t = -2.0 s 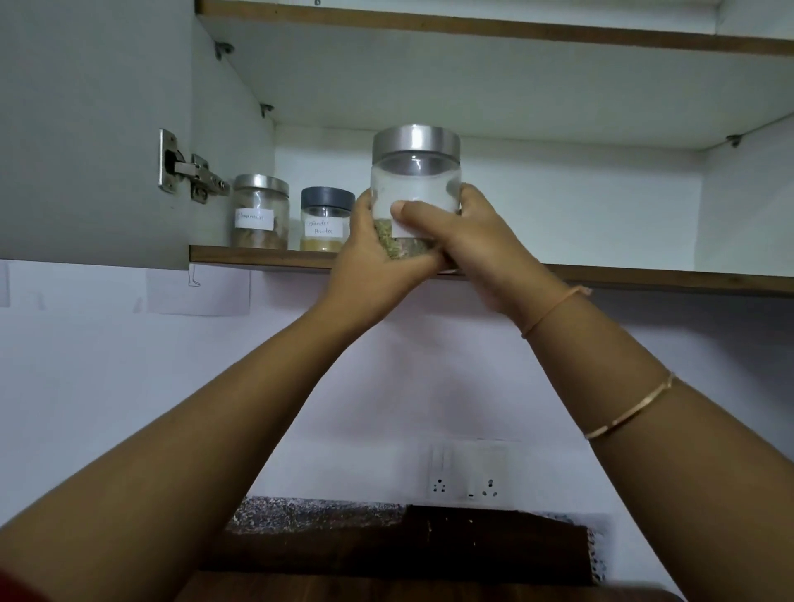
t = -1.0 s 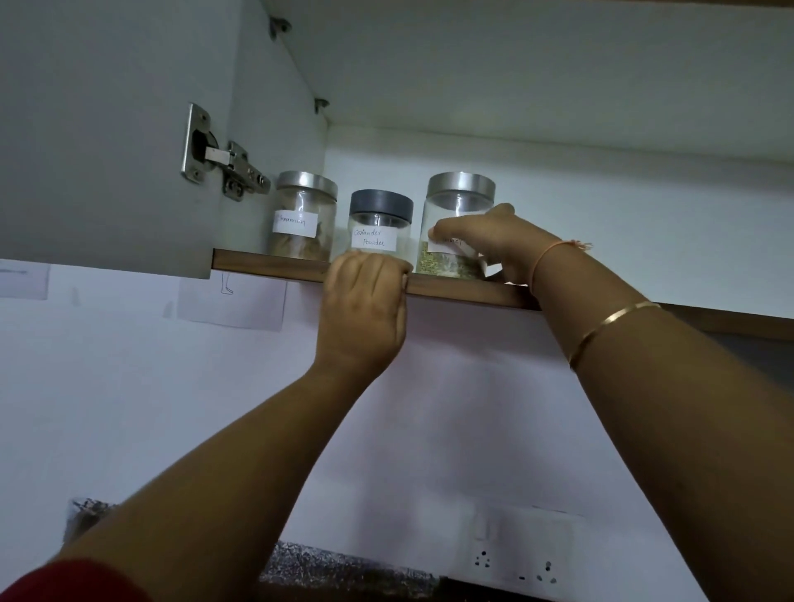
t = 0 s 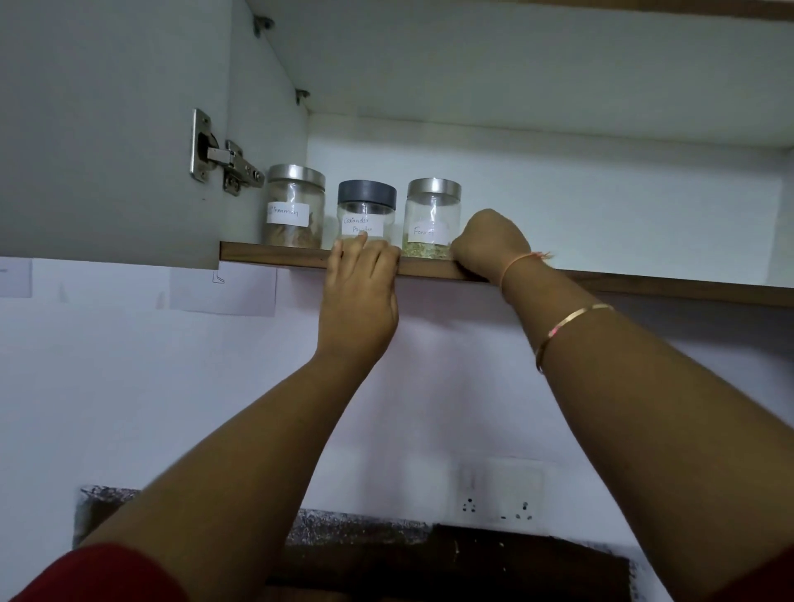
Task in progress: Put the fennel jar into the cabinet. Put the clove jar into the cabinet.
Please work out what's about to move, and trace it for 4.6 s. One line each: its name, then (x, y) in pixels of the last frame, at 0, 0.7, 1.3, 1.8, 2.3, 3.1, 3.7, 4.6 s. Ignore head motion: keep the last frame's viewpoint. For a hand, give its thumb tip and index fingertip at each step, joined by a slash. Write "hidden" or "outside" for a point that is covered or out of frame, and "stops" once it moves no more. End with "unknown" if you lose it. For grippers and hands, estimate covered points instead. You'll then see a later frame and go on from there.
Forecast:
clove jar with steel lid: hidden outside outside outside outside (503, 517) (541, 482) (549, 461)
left hand: (380, 276)/(392, 254) (352, 499)/(340, 426) outside outside outside (465, 570)/(477, 553) outside/(514, 505) (593, 585)/(520, 465)
right hand: (468, 247)/(470, 247) (461, 445)/(448, 430) outside outside outside (570, 516)/(560, 492) (619, 453)/(536, 427) (640, 438)/(565, 403)

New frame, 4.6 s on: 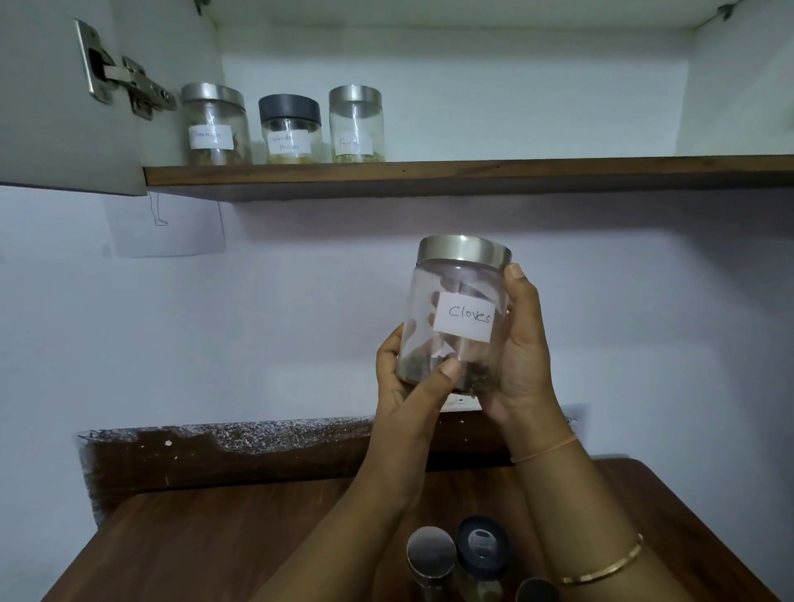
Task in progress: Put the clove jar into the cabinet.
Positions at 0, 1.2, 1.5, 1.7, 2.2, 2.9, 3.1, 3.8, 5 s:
clove jar with steel lid: (454, 314) (442, 299) (451, 292) (449, 293) (431, 268) (457, 64) (443, 76) (425, 123) (420, 129)
left hand: (461, 369)/(426, 316) (420, 341)/(413, 305) (444, 346)/(412, 298) (439, 341)/(413, 301) (430, 304)/(393, 280) (403, 175)/(389, 138) (396, 172)/(392, 154) (390, 171)/(390, 165) (397, 181)/(397, 154)
right hand: (507, 276)/(463, 267) (472, 251)/(474, 239) (495, 245)/(476, 233) (498, 241)/(465, 235) (426, 264)/(438, 229) (431, 55)/(474, 29) (416, 71)/(458, 45) (399, 129)/(449, 101) (445, 153)/(447, 146)

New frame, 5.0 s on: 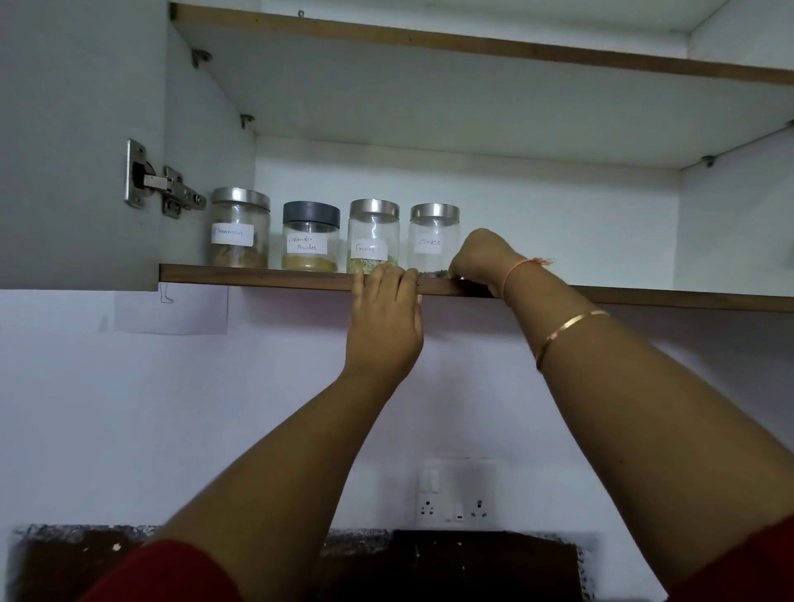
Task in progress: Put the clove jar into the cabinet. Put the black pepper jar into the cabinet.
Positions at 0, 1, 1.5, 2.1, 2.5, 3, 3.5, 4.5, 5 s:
black pepper jar with grey lid: hidden hidden outside outside outside outside (519, 524) (615, 507) (582, 466)
left hand: (410, 295)/(412, 268) outside outside outside outside (401, 595)/(437, 589) (434, 509)/(491, 511) (532, 498)/(645, 555) (507, 451)/(603, 500)
right hand: (458, 268)/(462, 264) outside outside outside outside (464, 542)/(465, 512) (539, 437)/(507, 415) (594, 442)/(578, 401) (595, 405)/(556, 358)

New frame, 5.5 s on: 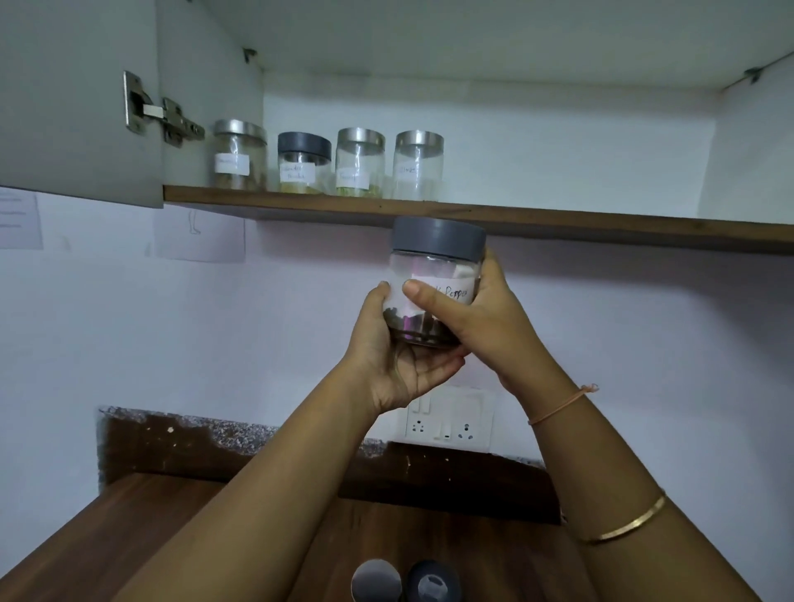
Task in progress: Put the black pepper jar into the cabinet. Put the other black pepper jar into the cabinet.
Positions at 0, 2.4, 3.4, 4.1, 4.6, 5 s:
black pepper jar with grey lid: (433, 282) (472, 176) stops
black pepper jar with steel lid: (376, 583) (376, 583) (376, 583) outside (367, 582) (360, 459)
left hand: (399, 279)/(453, 324) (443, 212)/(441, 206) (385, 429)/(380, 390) (332, 587)/(332, 553) (324, 584)/(321, 552) (330, 461)/(327, 452)
right hand: (408, 287)/(447, 240) (463, 202)/(496, 178) (414, 417)/(422, 391) (348, 598)/(373, 555) (341, 577)/(374, 527) (357, 430)/(373, 434)

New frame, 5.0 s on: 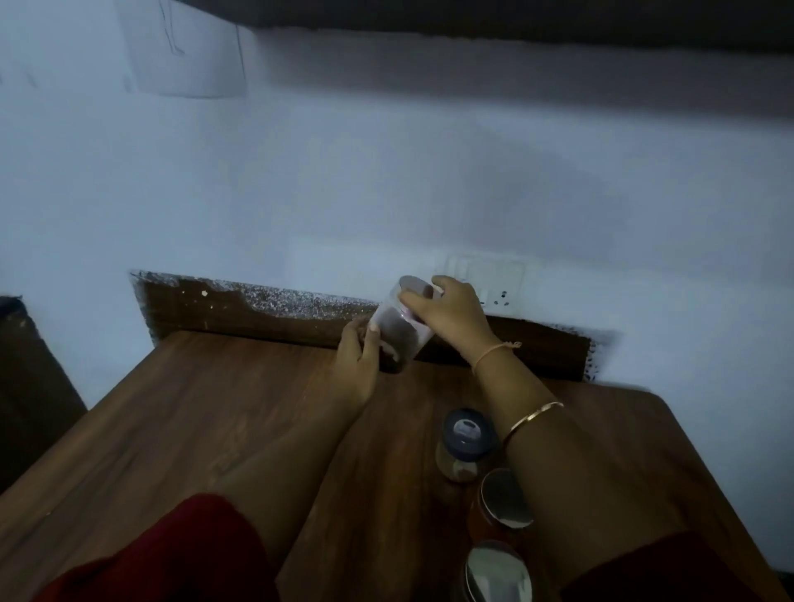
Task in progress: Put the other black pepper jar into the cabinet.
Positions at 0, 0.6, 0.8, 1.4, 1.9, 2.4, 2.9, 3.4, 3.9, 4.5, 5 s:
black pepper jar with steel lid: (401, 323) (439, 247) (463, 234) (494, 226) (503, 219) (539, 199) (563, 178) (646, 6) outside outside outside
left hand: (372, 323)/(367, 316) (396, 253)/(431, 263) (444, 248)/(485, 267) (494, 272)/(531, 290) (500, 261)/(537, 283) (512, 232)/(566, 257) (534, 216)/(586, 238) (544, 106)/(578, 126) (588, 19)/outside (569, 39)/outside (566, 14)/outside
right hand: (401, 293)/(415, 299) (452, 158)/(454, 217) (470, 144)/(464, 179) (493, 120)/(502, 160) (505, 112)/(530, 164) (569, 88)/(531, 122) (619, 60)/(575, 95) (593, 68)/(640, 5) outside outside outside

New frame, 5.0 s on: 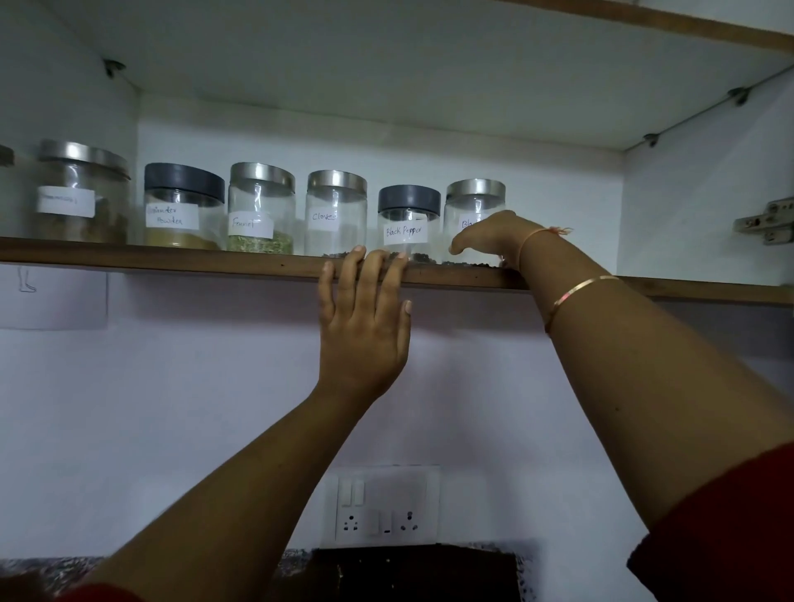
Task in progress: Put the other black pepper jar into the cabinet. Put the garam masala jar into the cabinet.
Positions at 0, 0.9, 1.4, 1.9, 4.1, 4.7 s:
left hand: (397, 295)/(390, 252) (400, 306)/(391, 257) (420, 361)/(386, 296) outside/(331, 601) outside (326, 521)/(310, 514)
right hand: (452, 242)/(473, 229) (509, 254)/(513, 250) (480, 311)/(487, 279) outside/(415, 558) (338, 556)/(324, 562) (347, 496)/(376, 453)

